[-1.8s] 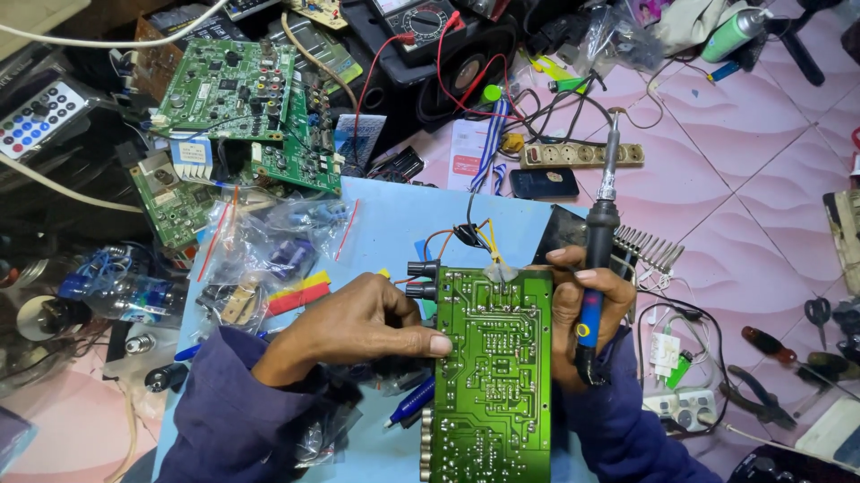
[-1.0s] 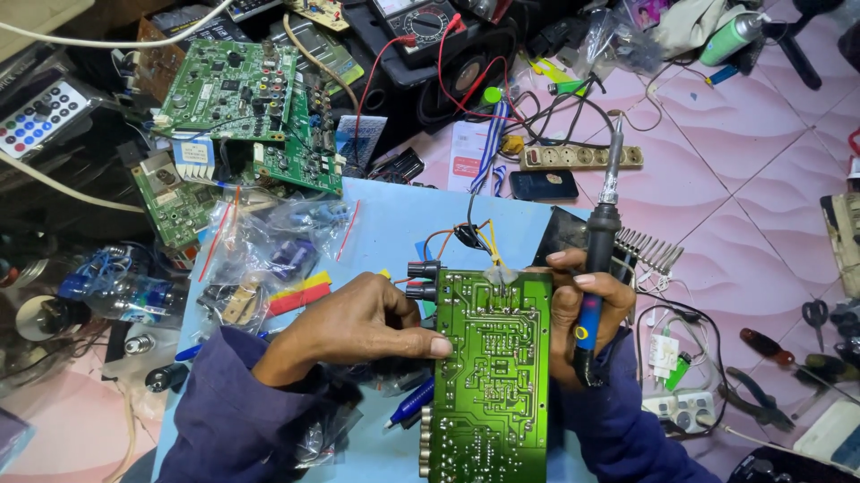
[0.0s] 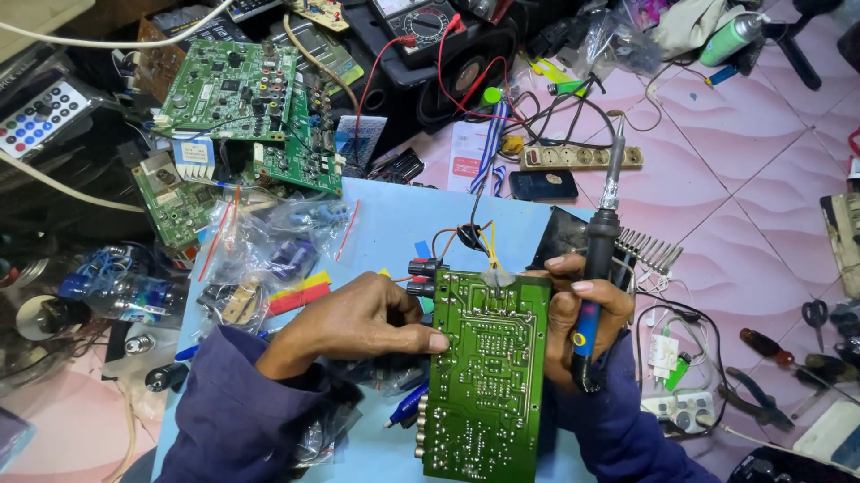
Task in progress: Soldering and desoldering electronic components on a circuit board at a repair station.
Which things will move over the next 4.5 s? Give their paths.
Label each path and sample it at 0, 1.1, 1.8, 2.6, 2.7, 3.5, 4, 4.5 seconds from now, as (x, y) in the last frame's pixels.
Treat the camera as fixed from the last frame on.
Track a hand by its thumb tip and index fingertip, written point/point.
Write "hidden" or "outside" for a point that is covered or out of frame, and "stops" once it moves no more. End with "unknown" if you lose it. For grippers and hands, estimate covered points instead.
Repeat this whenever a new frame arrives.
green circuit board with audio jacks: (485, 374) (481, 373) (480, 373) (476, 374) (476, 371) (466, 354) (459, 352) (457, 348)
blue and black soldering iron: (598, 247) (588, 241) (585, 238) (575, 236) (577, 236) (548, 230) (528, 223) (492, 217)
left hand: (445, 345)/(397, 351) (428, 345)/(392, 353) (426, 345)/(384, 358) (422, 343)/(379, 355) (422, 343)/(382, 354) (419, 333)/(380, 340) (399, 334)/(377, 326) (337, 298)/(343, 289)
right hand: (561, 299)/(581, 294) (555, 283)/(579, 280) (556, 283)/(577, 279) (541, 281)/(561, 277) (543, 281)/(564, 276) (518, 267)/(534, 260) (502, 262)/(515, 257) (474, 253)/(471, 242)

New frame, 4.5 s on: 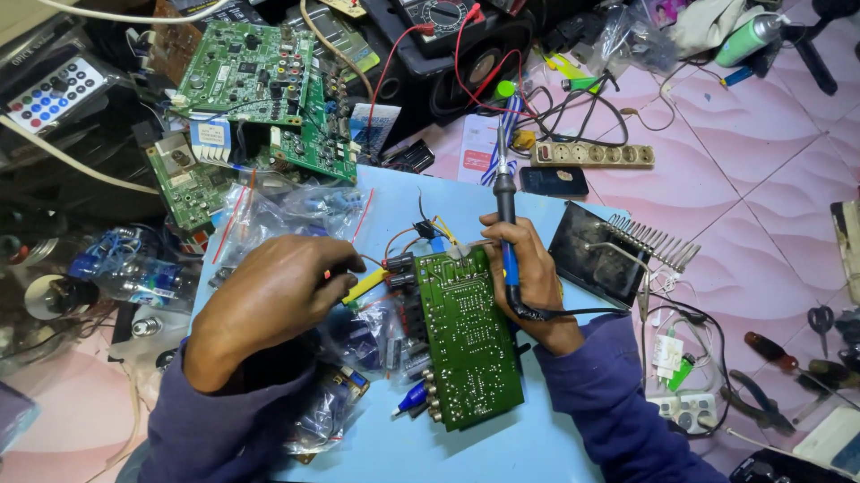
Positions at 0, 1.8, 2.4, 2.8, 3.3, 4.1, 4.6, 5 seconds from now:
blue and black soldering iron: (507, 208) (548, 356) (541, 362) stops
left hand: (349, 284)/(355, 275) (411, 248)/(423, 238) (461, 275)/(461, 277) (457, 273)/(462, 273) (461, 274)/(462, 275) (461, 270)/(459, 276) (459, 270)/(458, 272) (434, 248)/(436, 243)
right hand: (487, 244)/(485, 233) (551, 373)/(565, 360) (539, 372)/(553, 358) (537, 373)/(551, 357) (534, 370)/(546, 355) stops

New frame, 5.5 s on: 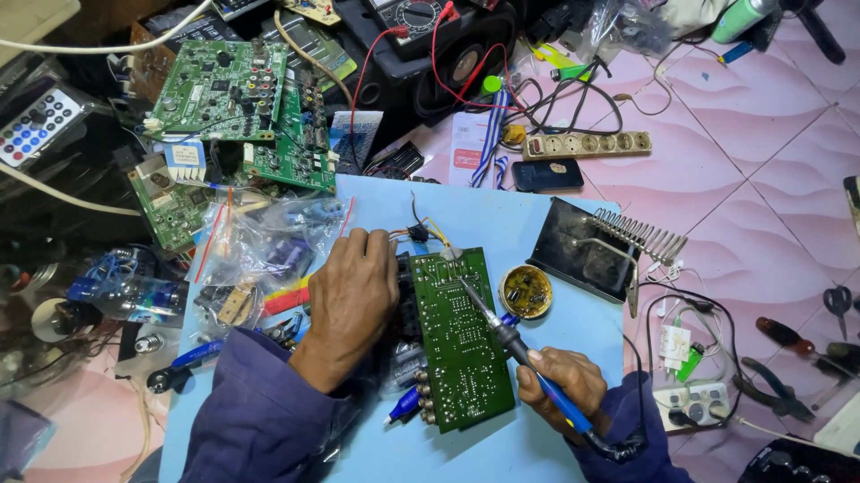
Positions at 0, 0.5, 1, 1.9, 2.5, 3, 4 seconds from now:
green circuit board with audio jacks: (461, 339) (462, 339) (464, 339) (488, 288) (539, 306) (535, 306) (528, 301)
blue and black soldering iron: (525, 358) (535, 360) (526, 335) (610, 276) (694, 252) (686, 247) (676, 249)
left hand: (392, 249)/(380, 255) (429, 269)/(412, 255) (426, 270)/(411, 266) (380, 283)/(375, 285) (433, 323)/(406, 301) (433, 329)/(407, 325) (430, 325)/(405, 323)
right hand: (521, 371)/(530, 354) (524, 375)/(530, 355) (492, 395)/(513, 341) (554, 345)/(609, 282) (696, 331)/(709, 255) (687, 319)/(699, 250) (644, 306)/(686, 257)

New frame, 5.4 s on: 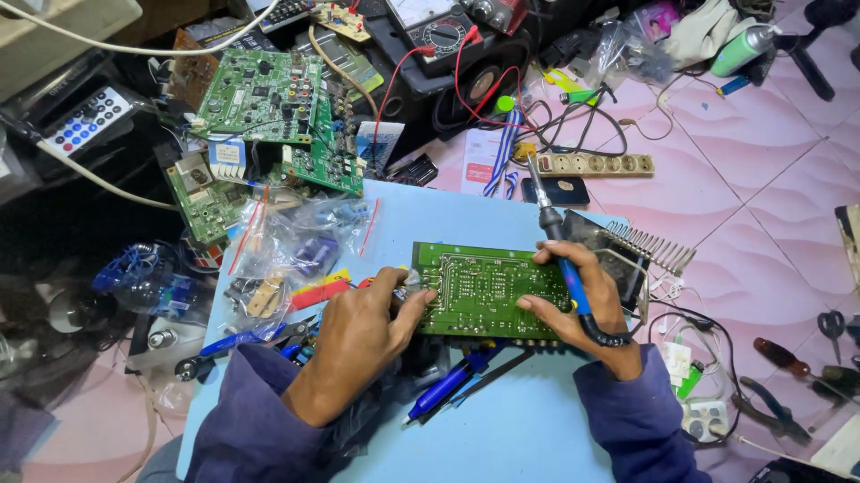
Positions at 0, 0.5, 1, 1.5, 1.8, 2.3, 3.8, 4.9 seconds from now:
blue and black soldering iron: (559, 244) (560, 245) (568, 247) (570, 300) (554, 298) (545, 318) (553, 340) (546, 339)
left hand: (431, 300)/(405, 281) (434, 282)/(417, 259) (426, 278)/(418, 280) (423, 272)/(413, 278) (421, 273)/(413, 279) (422, 276)/(414, 280) stops
right hand: (523, 296)/(550, 247) (524, 297)/(549, 248) (562, 293)/(557, 250) (618, 344)/(573, 294) (578, 321)/(560, 290) (576, 342)/(562, 312) (555, 345)/(563, 335) (551, 340)/(555, 334)

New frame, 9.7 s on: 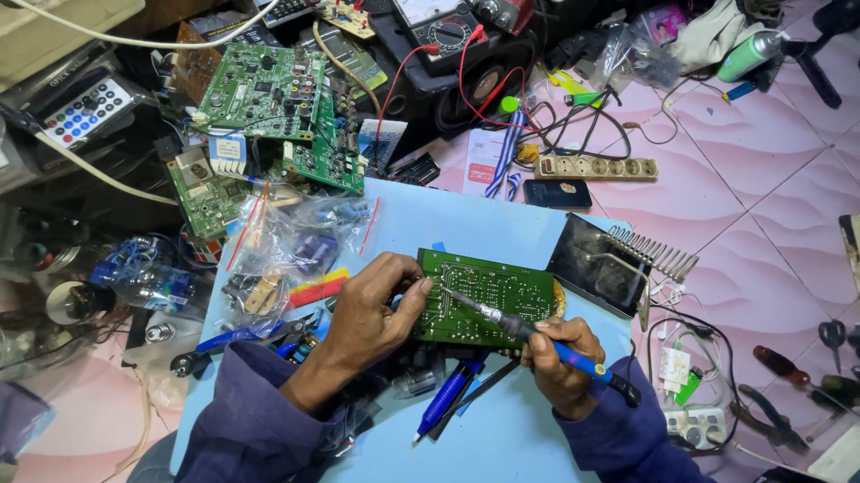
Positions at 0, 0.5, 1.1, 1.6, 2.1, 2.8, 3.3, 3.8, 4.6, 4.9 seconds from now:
blue and black soldering iron: (536, 339) (536, 340) (539, 340) (537, 340) (536, 345) (517, 366) (538, 332) (542, 326) (543, 318) (543, 315)
blue desoldering pump: (453, 386) (453, 386) (453, 386) (453, 386) (453, 386) (453, 386) (453, 386) (467, 372) (461, 379) (449, 402)
left hand: (424, 280)/(418, 283) (425, 281)/(418, 283) (425, 281)/(419, 284) (425, 281)/(419, 284) (425, 280)/(418, 284) (424, 280)/(418, 283) (430, 282)/(416, 278) (467, 400)/(449, 381) (457, 396)/(442, 407) (412, 420)/(402, 412)
right hand: (538, 336)/(541, 332) (540, 335)/(543, 334) (542, 335)/(546, 336) (541, 334)/(545, 335) (531, 341)/(538, 336) (507, 365)/(514, 363) (541, 338)/(549, 327) (543, 336)/(549, 323) (545, 327)/(549, 312) (549, 324)/(553, 310)

